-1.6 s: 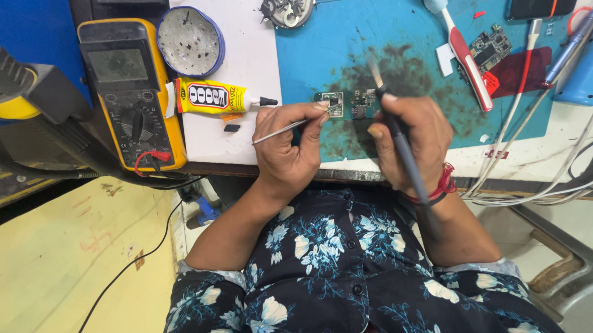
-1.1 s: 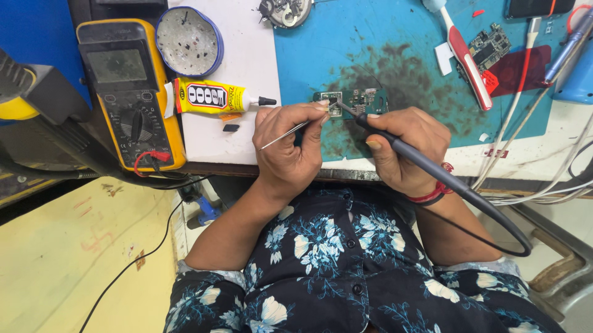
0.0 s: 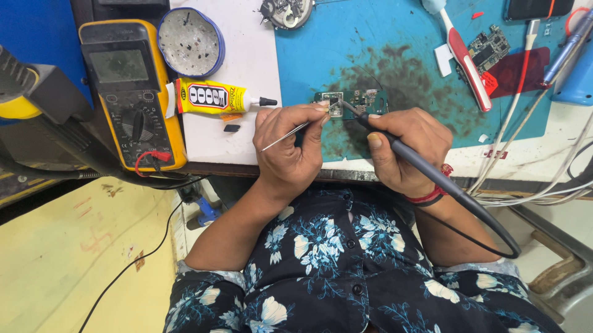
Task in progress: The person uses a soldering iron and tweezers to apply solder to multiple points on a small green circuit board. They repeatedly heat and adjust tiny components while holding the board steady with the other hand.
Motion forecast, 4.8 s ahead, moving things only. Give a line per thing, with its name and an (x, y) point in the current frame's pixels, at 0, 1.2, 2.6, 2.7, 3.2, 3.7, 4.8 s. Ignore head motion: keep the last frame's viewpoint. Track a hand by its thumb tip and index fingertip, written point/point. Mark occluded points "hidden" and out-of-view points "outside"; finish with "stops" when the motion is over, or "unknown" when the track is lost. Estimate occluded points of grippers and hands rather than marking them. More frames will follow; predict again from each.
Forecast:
metal tweezers: (296, 130) (292, 126) (288, 116) stops
left hand: (324, 115)/(318, 113) (319, 115)/(313, 113) (316, 109)/(309, 102) (317, 112)/(310, 105) stops

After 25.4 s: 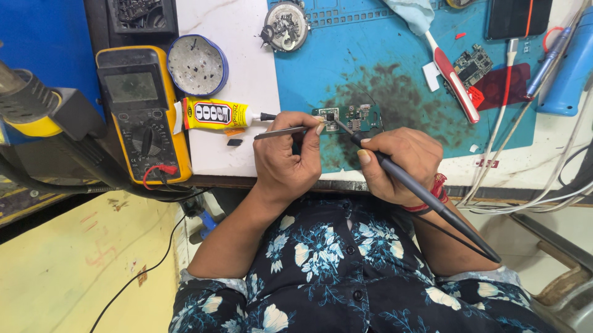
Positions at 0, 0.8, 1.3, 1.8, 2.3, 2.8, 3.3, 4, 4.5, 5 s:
dark grey soldering iron: (391, 167) (389, 171) (388, 172) (376, 153) (379, 154) (398, 163) (394, 166) stops
right hand: (361, 147)/(370, 143) (359, 151)/(368, 147) (361, 152)/(369, 149) (357, 131)/(363, 107) (356, 133)/(363, 111) (366, 148)/(377, 137) (359, 148)/(369, 141) stops

